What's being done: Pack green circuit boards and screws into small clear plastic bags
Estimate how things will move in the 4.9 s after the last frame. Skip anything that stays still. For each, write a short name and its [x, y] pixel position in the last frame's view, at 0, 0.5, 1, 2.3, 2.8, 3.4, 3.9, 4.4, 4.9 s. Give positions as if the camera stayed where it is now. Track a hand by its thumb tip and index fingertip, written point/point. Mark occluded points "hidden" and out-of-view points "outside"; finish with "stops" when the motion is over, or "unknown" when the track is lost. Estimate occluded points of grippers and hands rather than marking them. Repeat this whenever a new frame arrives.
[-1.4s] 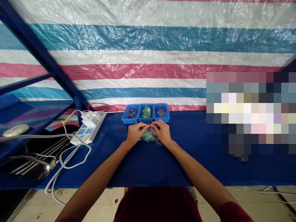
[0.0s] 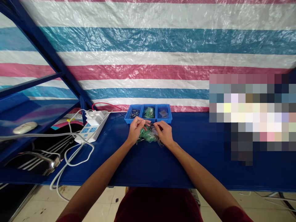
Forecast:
small dark screw: [150, 124] [151, 124] [152, 124] [149, 124] [138, 116] hidden hidden hidden hidden
left hand: [146, 121]/[144, 123] [148, 125]/[150, 124] [149, 124]/[149, 122] [147, 122]/[146, 123] [136, 115]/[137, 115] [147, 125]/[148, 123] [149, 127]/[150, 124] [148, 126]/[149, 127] [145, 126]/[147, 125]

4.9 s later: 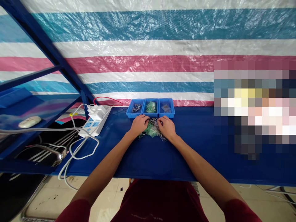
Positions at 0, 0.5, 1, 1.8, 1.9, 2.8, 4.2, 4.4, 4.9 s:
small dark screw: hidden [147, 118] [152, 119] stops

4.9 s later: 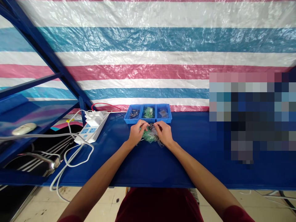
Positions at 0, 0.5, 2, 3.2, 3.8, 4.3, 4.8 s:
green circuit board in small clear bag: hidden hidden [141, 129] [150, 125] [150, 123] stops
left hand: [147, 124]/[148, 125] [148, 125]/[150, 124] [143, 133]/[142, 130] [147, 123]/[146, 125] [145, 122]/[149, 123] [146, 122]/[144, 127] [150, 126]/[151, 124]
right hand: [155, 124]/[153, 127] [155, 124]/[154, 126] [154, 127]/[152, 129] [155, 125]/[152, 122] [156, 124]/[154, 125] [159, 123]/[155, 117] [157, 123]/[155, 123]

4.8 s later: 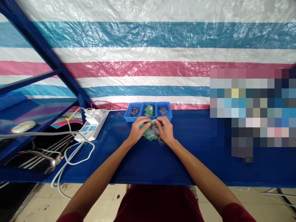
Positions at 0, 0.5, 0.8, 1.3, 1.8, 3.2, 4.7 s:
green circuit board in small clear bag: [152, 123] [150, 121] [152, 124] [150, 123] [151, 124] [150, 109] [149, 111]
left hand: [150, 124]/[151, 123] [148, 121]/[147, 118] [151, 124]/[150, 125] [146, 120]/[148, 120] [149, 122]/[148, 122] [148, 106]/[149, 104] [148, 127]/[149, 126]
right hand: [157, 122]/[154, 121] [156, 123]/[152, 121] [156, 122]/[154, 122] [156, 123]/[152, 122] [156, 124]/[153, 120] [158, 122]/[154, 120] [153, 129]/[153, 128]

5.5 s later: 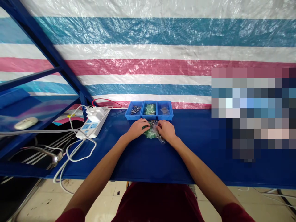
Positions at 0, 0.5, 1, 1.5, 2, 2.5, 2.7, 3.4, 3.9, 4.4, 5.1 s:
small dark screw: hidden hidden [157, 121] [154, 121] [151, 120] stops
left hand: [150, 127]/[151, 128] [150, 127]/[151, 128] [150, 125]/[151, 126] [150, 123]/[150, 124] [148, 121]/[148, 121] [148, 122]/[148, 123] [149, 122]/[149, 123] [149, 123]/[147, 127] [150, 122]/[148, 123] [149, 121]/[147, 124] [150, 123]/[149, 122]
right hand: [157, 126]/[158, 127] [160, 125]/[157, 123] [160, 121]/[156, 120] [157, 120]/[156, 120] [155, 121]/[154, 122] [155, 122]/[153, 124] [155, 121]/[154, 124] [154, 122]/[152, 124] [153, 123]/[153, 129] [158, 120]/[154, 126] [154, 122]/[152, 124]

